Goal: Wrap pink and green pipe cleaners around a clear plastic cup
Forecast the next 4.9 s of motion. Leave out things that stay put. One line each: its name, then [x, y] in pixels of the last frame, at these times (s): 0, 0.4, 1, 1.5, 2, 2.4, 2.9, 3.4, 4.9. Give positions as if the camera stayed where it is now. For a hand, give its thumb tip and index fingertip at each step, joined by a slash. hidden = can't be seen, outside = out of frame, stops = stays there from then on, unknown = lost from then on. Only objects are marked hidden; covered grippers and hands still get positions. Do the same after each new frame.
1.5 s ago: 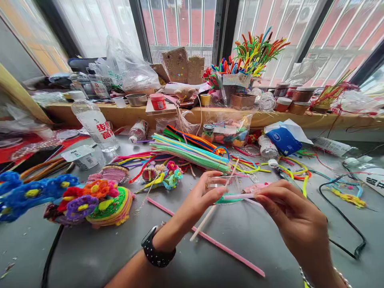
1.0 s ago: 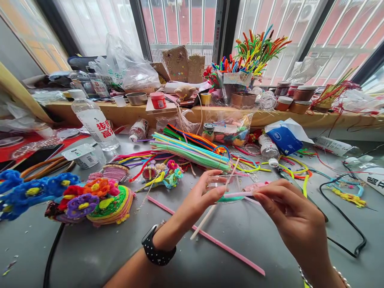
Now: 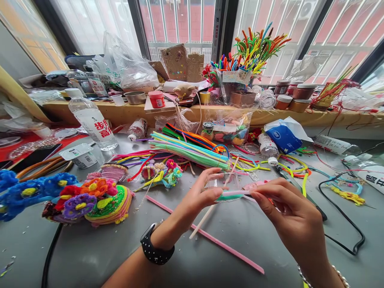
clear plastic cup with green pipe cleaner ring: [224, 188] [224, 188] [223, 188] [224, 188] [224, 189] [224, 188] [226, 188] [228, 190] [231, 200]
pale pink pipe cleaner: [236, 193] [236, 193] [236, 193] [236, 194] [236, 194] [238, 193] [239, 194] [239, 198] [238, 210]
left hand: [223, 189]/[222, 171] [225, 192]/[221, 171] [224, 192]/[222, 171] [226, 193]/[221, 171] [225, 194]/[221, 171] [223, 194]/[222, 171] [221, 198]/[225, 169] [219, 203]/[229, 170] [212, 210]/[237, 172]
right hand: [254, 196]/[250, 194] [254, 195]/[251, 195] [254, 195]/[251, 194] [253, 197]/[250, 195] [253, 197]/[251, 196] [259, 196]/[260, 193] [265, 198]/[264, 199] [268, 204]/[267, 204] [268, 214]/[266, 212]

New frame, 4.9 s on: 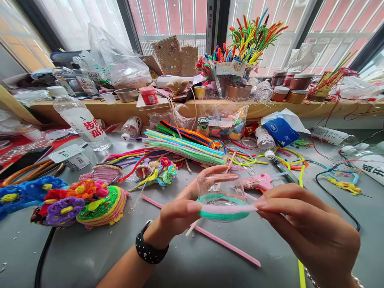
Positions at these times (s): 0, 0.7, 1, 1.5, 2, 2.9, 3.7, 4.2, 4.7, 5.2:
clear plastic cup with green pipe cleaner ring: [222, 198] [221, 191] [220, 190] [220, 200] [220, 201] [220, 201] [220, 201] [220, 201] [219, 200] [226, 209]
pale pink pipe cleaner: [229, 209] [225, 196] [225, 196] [224, 208] [224, 210] [223, 210] [223, 209] [222, 209] [226, 208] [232, 220]
left hand: [200, 210]/[228, 169] [195, 198]/[231, 171] [195, 199]/[231, 172] [192, 205]/[233, 173] [194, 206]/[235, 173] [193, 207]/[235, 175] [192, 207]/[235, 175] [193, 206]/[234, 174] [192, 205]/[234, 173] [198, 209]/[238, 178]
right hand: [261, 211]/[258, 210] [262, 209]/[259, 204] [262, 211]/[258, 207] [262, 217]/[256, 217] [262, 217]/[256, 217] [260, 215]/[254, 215] [259, 213]/[254, 215] [259, 214]/[254, 215] [255, 219]/[257, 206] [243, 221]/[244, 191]

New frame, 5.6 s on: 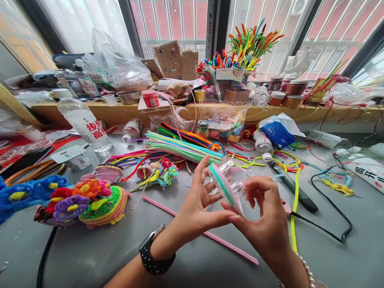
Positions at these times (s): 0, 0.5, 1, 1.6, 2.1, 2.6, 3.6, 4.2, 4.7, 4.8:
clear plastic cup with green pipe cleaner ring: [229, 183] [229, 187] [239, 192] [241, 196] [242, 196] [242, 196] [242, 196] [243, 197] [245, 200] [246, 200]
pale pink pipe cleaner: [229, 187] [224, 188] [240, 196] [243, 198] [243, 198] [243, 198] [247, 199] stops
left hand: [238, 219]/[208, 155] [232, 220]/[219, 162] [239, 230]/[231, 164] [239, 228]/[240, 173] [241, 229]/[242, 173] [239, 232]/[241, 172] [236, 222]/[231, 165] [236, 223]/[232, 166] [241, 234]/[229, 164] [242, 233]/[229, 163]
right hand: [227, 201]/[245, 189] [245, 215]/[232, 197] [250, 198]/[231, 200] [245, 206]/[233, 205] [244, 208]/[241, 214] [244, 207]/[239, 213] [247, 208]/[243, 217] [247, 208]/[243, 214] [248, 210]/[236, 209] [247, 214]/[238, 215]

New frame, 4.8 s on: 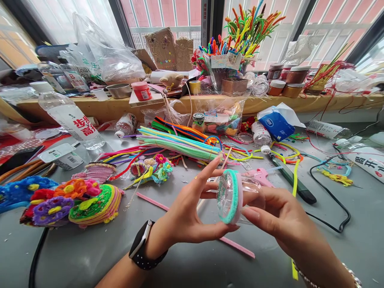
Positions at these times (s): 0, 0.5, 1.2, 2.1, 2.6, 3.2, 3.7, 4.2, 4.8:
pale pink pipe cleaner: [240, 198] [240, 196] [238, 192] [238, 193] [249, 201] [251, 203] stops
left hand: [236, 232]/[222, 158] [233, 230]/[225, 159] [231, 221]/[222, 160] [233, 231]/[223, 159] [231, 225]/[229, 163] [229, 222]/[232, 166] [229, 222]/[226, 164] [231, 220]/[231, 166] [230, 222]/[231, 168]
right hand: [240, 212]/[230, 213] [238, 209]/[230, 209] [236, 206]/[231, 211] [235, 212]/[231, 217] [250, 203]/[236, 203] [252, 203]/[239, 201] [254, 202]/[239, 201] [252, 201]/[235, 200] [249, 201]/[235, 202]

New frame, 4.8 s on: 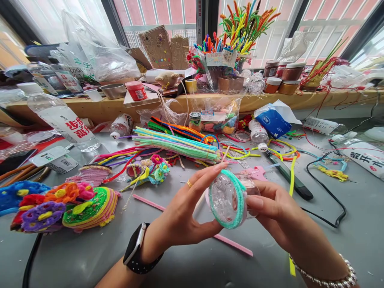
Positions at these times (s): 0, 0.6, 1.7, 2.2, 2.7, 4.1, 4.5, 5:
right hand: [243, 201]/[230, 202] [242, 198]/[234, 204] [240, 201]/[230, 203] [243, 199]/[236, 206] [243, 198]/[238, 208] [243, 201]/[238, 207] [239, 195]/[236, 205] [240, 199]/[237, 207]

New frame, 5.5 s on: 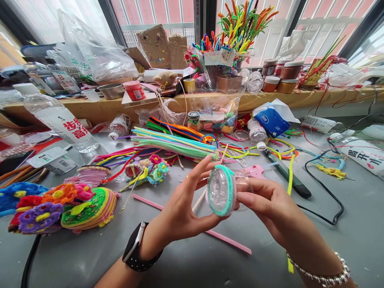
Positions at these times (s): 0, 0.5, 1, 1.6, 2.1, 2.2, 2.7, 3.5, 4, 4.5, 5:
clear plastic cup with green pipe cleaner ring: [228, 190] [230, 192] [227, 192] [215, 206] [217, 210] [218, 210] [214, 235] [219, 237] [220, 238] [220, 238] [214, 190]
pale pink pipe cleaner: [234, 193] [233, 194] [222, 188] [214, 187] [217, 192] [217, 192] [215, 222] [219, 237] [220, 240] [221, 234] [209, 178]
left hand: [226, 218]/[213, 157] [229, 223]/[217, 157] [220, 217]/[209, 155] [190, 195]/[220, 168] [183, 189]/[224, 172] [184, 188]/[224, 172] [167, 211]/[222, 171] [175, 226]/[226, 174] [178, 226]/[226, 175] [181, 225]/[225, 176] [190, 190]/[205, 154]
right hand: [234, 197]/[231, 205] [232, 198]/[228, 205] [244, 208]/[227, 207] [240, 253]/[253, 171] [239, 251]/[250, 167] [238, 250]/[249, 167] [269, 281]/[245, 191] [246, 236]/[249, 223] [246, 236]/[252, 225] [246, 233]/[252, 222] [237, 209]/[245, 166]

